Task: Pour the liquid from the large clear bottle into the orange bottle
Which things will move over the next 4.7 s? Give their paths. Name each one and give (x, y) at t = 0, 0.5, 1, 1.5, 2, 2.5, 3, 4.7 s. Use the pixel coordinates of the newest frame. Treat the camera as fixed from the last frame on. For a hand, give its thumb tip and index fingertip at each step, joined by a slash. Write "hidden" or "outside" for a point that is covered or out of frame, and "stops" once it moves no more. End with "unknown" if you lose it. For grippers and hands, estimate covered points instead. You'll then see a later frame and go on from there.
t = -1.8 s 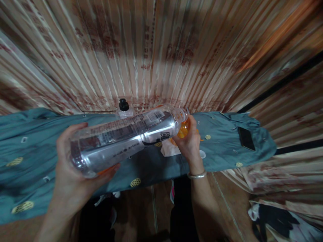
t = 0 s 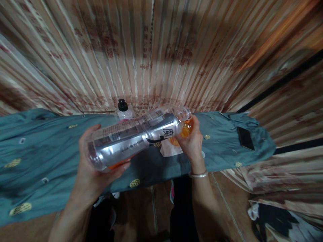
left hand: (132, 162)/(99, 127) (128, 161)/(98, 129) (127, 161)/(108, 133) (126, 157)/(114, 131) (127, 156)/(118, 136) (130, 159)/(110, 130) (129, 161)/(109, 132) (130, 158)/(110, 128)

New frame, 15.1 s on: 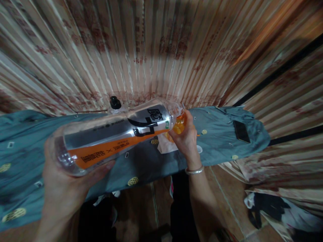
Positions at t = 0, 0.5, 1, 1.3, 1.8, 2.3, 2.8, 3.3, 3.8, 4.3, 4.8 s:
large clear bottle with silver and orange label: hidden hidden (129, 133) (134, 130) (140, 130) (139, 131) (138, 131) (136, 130) stops
small orange bottle: (179, 123) (179, 123) (183, 124) (187, 124) (191, 123) (191, 123) (189, 120) stops
right hand: (166, 127)/(182, 108) (166, 127)/(182, 108) (168, 127)/(183, 110) (172, 128)/(184, 111) (178, 125)/(186, 110) (179, 125)/(186, 110) (182, 123)/(185, 111) stops

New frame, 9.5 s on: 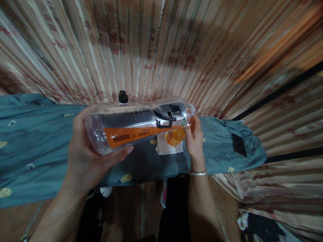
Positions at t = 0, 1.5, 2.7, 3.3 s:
large clear bottle with silver and orange label: (140, 124) (145, 125) (153, 132) (155, 133)
left hand: (136, 148)/(101, 107) (134, 145)/(113, 118) (146, 153)/(131, 133) (148, 155)/(136, 135)
right hand: (184, 124)/(189, 113) (178, 125)/(188, 113) (174, 126)/(191, 114) (174, 125)/(191, 114)

